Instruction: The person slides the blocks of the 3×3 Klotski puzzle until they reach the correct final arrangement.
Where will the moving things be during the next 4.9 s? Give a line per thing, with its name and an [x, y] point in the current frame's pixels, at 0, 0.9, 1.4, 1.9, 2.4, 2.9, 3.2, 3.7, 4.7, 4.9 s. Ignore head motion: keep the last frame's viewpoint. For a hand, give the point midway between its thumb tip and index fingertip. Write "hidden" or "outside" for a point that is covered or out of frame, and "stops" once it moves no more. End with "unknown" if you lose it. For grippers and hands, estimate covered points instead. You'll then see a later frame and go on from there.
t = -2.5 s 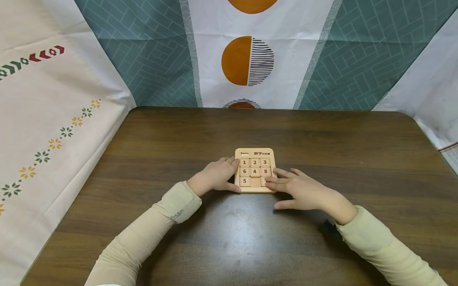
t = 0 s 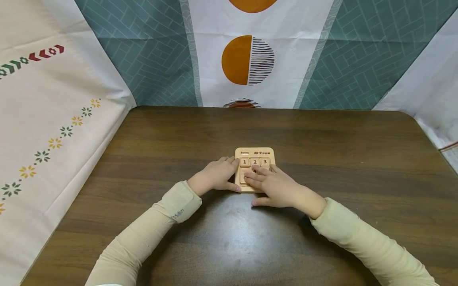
wooden number 5 tile: hidden [255, 181] [255, 181] [255, 181] [256, 179] [255, 171] [255, 170] [255, 170] hidden hidden
wooden number 4 tile: hidden [254, 171] [249, 171] [244, 171] [244, 171] [244, 171] [244, 171] [244, 171] [244, 174] [245, 177]
right hand: [246, 192] [257, 184] unknown

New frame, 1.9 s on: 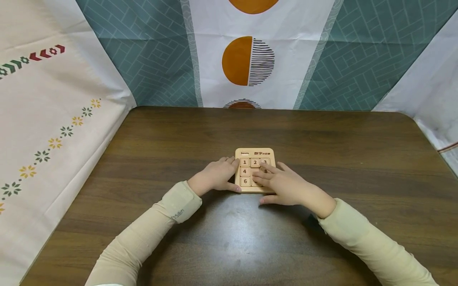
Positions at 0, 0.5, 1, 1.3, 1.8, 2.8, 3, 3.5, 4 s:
wooden number 5 tile: [255, 181] [256, 180] [255, 172] [255, 171] [255, 171] hidden hidden hidden [254, 171]
wooden number 6 tile: [245, 181] [245, 181] [245, 181] [245, 181] hidden hidden hidden hidden [256, 182]
wooden number 4 tile: [245, 172] [245, 172] [245, 172] [245, 172] [245, 172] [244, 174] [245, 178] [245, 181] [245, 181]

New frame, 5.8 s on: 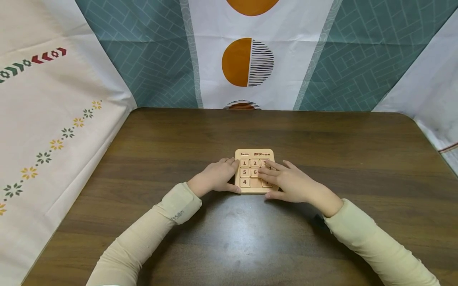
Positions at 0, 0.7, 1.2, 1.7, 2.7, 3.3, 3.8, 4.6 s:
wooden number 8 tile: [266, 172] [266, 172] [266, 172] [266, 173] [266, 174] [267, 182] stops
wooden number 7 tile: [266, 183] [259, 182] stops
right hand: [259, 186] [260, 194] [258, 193] [267, 182] [266, 187] [267, 196] [261, 186] [263, 186]

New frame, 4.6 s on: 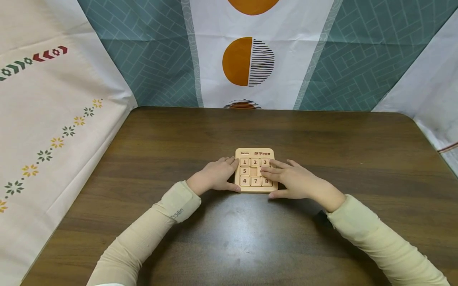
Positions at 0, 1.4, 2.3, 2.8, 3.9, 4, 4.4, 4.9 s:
wooden number 5 tile: [245, 171] [245, 171] hidden hidden hidden hidden [255, 171] [255, 171]
wooden number 4 tile: [245, 181] [245, 181] [245, 181] [245, 182] [245, 172] stops
right hand: [263, 185] [249, 184] unknown

